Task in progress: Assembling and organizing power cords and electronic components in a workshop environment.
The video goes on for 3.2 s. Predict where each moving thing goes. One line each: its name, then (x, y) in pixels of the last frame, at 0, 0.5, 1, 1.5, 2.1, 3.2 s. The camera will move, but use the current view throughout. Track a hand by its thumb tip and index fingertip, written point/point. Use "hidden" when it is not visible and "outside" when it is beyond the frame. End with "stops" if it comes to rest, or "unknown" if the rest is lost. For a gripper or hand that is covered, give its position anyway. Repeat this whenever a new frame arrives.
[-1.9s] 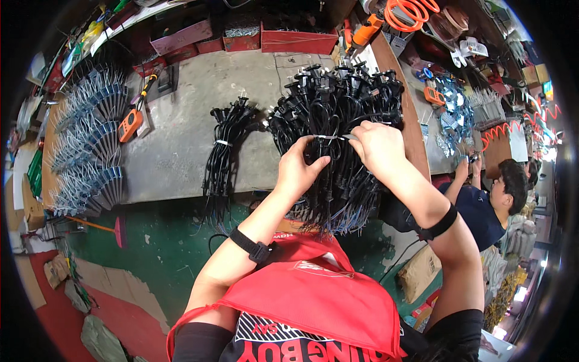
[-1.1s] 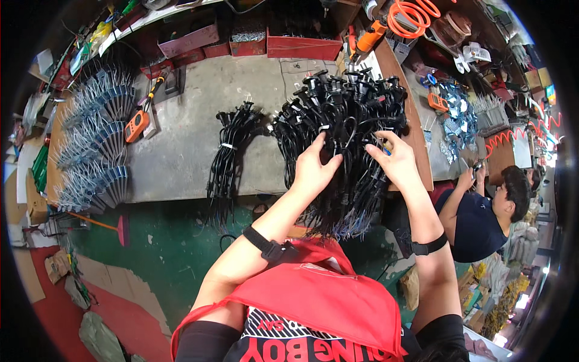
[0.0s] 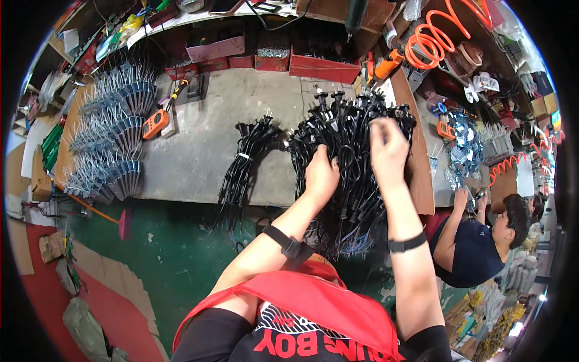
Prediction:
small cutters with blue and yellow handles: (370, 141) (351, 144) (336, 155) (412, 196) (381, 172) (396, 178)
slim tied bundle of black power cords: (242, 164) (250, 151) (255, 161) (369, 164) (365, 176) (365, 176)
left hand: (336, 160)/(328, 148) (273, 153)/(256, 132) (260, 179)/(249, 168) (377, 159)/(351, 132) (324, 161)/(307, 140) (329, 160)/(313, 135)
right hand: (369, 130)/(371, 123) (352, 143)/(345, 131) (343, 158)/(342, 147) (414, 192)/(409, 186) (391, 183)/(398, 176) (397, 181)/(405, 173)

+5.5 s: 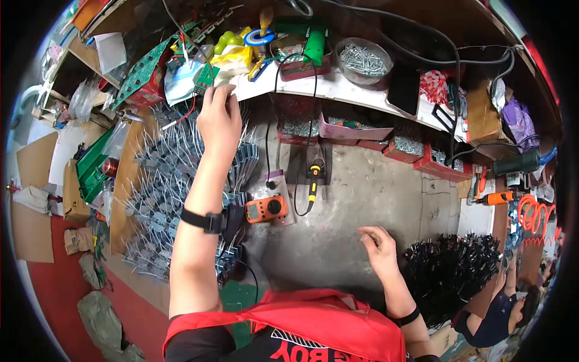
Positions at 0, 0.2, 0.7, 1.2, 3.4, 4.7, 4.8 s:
large green circuit board panel: (143, 72) (143, 72) (143, 72) (143, 72) (106, 79) (61, 123) (61, 123)
large red tin with gold interior: (149, 91) (149, 91) (149, 91) (149, 91) (149, 91) (115, 176) (132, 204)
heap of silver screws: hidden hidden hidden hidden (174, 75) (142, 177) (161, 196)
left hand: (235, 93)/(234, 85) (234, 122)/(236, 114) (206, 119)/(207, 108) unknown
right hand: (365, 237)/(363, 231) (362, 233)/(359, 227) (356, 229)/(355, 224) (365, 234)/(362, 230) (326, 235)/(326, 230) (299, 257)/(300, 242) (302, 253)/(302, 217)

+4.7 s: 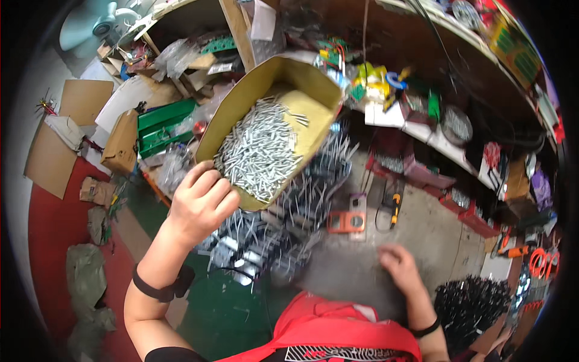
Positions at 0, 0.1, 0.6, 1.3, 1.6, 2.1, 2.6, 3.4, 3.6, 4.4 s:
large red tin with gold interior: (270, 131) (302, 163) (416, 284) (435, 296) (440, 296) (438, 295) (440, 296) (444, 296) (444, 298) (449, 295)
heap of silver screws: (259, 149) (282, 174) (402, 273) (428, 297) (432, 290) (425, 289) (419, 290) (420, 291) (415, 285) (409, 282)
left hand: (227, 202)/(227, 194) (239, 233)/(242, 224) (361, 309)/(366, 310) (395, 274)/(404, 259) (394, 295)/(400, 269) (403, 297)/(412, 271) (404, 300)/(413, 274) (405, 299)/(415, 276) (416, 301)/(427, 292) (424, 297)/(431, 293)
right hand: (384, 260)/(383, 249) (405, 248)/(400, 224) (461, 280)/(451, 265) (447, 312)/(460, 302) (447, 309)/(468, 299) (435, 310)/(459, 297) (436, 315)/(458, 301) (446, 311)/(468, 297) stops

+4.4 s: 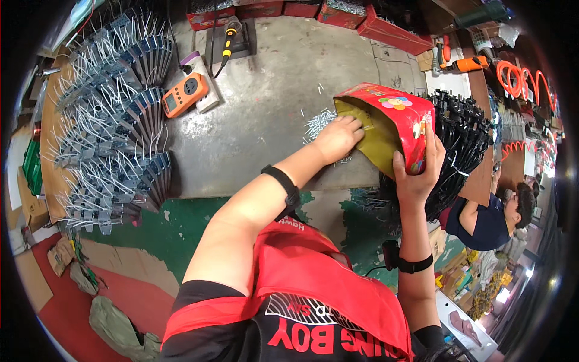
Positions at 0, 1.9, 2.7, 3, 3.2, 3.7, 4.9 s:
large red tin with gold interior: (385, 127) (410, 300) (401, 281) (426, 185) (349, 98) hidden hidden
left hand: (355, 142)/(363, 134) (314, 142)/(303, 114) (348, 109)/(343, 92) (381, 184)/(372, 126) (187, 109)/(210, 58) unknown
right hand: (400, 155)/(428, 127) (418, 306)/(424, 307) (428, 290)/(424, 284) (458, 222)/(450, 199) (460, 154)/(420, 112) (384, 77)/(363, 71) (234, 57)/(237, 68)

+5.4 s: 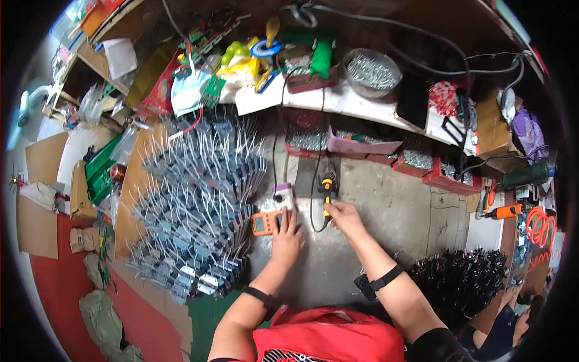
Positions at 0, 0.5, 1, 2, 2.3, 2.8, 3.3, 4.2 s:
small tin of wired circuit boards: (306, 72) (306, 72) (306, 72) (292, 79) (277, 102) (267, 115) (277, 157) (287, 167)
green soldering gun: (319, 51) (319, 51) (319, 51) (313, 36) (303, 37) (298, 52) (347, 41) (312, 59)
left hand: (300, 241)/(300, 223) (306, 175)/(309, 168) (278, 77)/(277, 72) (279, 106)/(275, 101) (265, 130)/(256, 128) (255, 144)/(246, 141) (263, 174)/(259, 170) (271, 180)/(271, 177)
right hand: (324, 204)/(324, 213) (359, 211)/(355, 211) (390, 239)/(387, 237) (327, 71)/(329, 93) (338, 78)/(335, 99) (336, 97)/(331, 114) (364, 94)/(359, 112) (322, 100)/(319, 119)

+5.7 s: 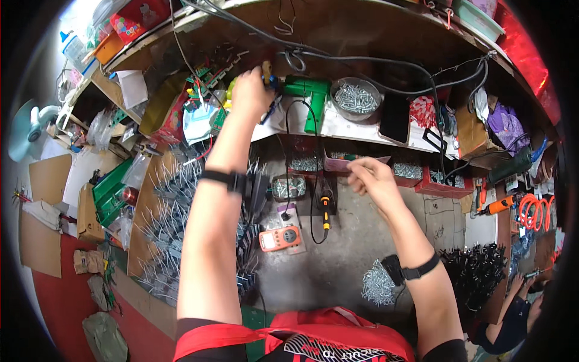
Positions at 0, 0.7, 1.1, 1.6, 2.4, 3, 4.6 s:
blue solder spool with wooden handle: (269, 81) (247, 68) (232, 60) (299, 282) (239, 235) (279, 209) (263, 224)
length of solder wire: hidden hidden hidden hidden (345, 265) (294, 285) hidden
left hand: (273, 89)/(263, 69) (264, 52)/(249, 46) (225, 52)/(213, 52) (284, 282)/(287, 238) (246, 236)/(230, 214) (280, 214)/(279, 197) (271, 318)/(263, 317)
right hand: (357, 166)/(353, 169) (417, 251)/(414, 251) (403, 252)/(400, 251) (315, 293)/(307, 296) (418, 278)/(410, 285) (306, 299)/(298, 298) (238, 127)/(228, 108)

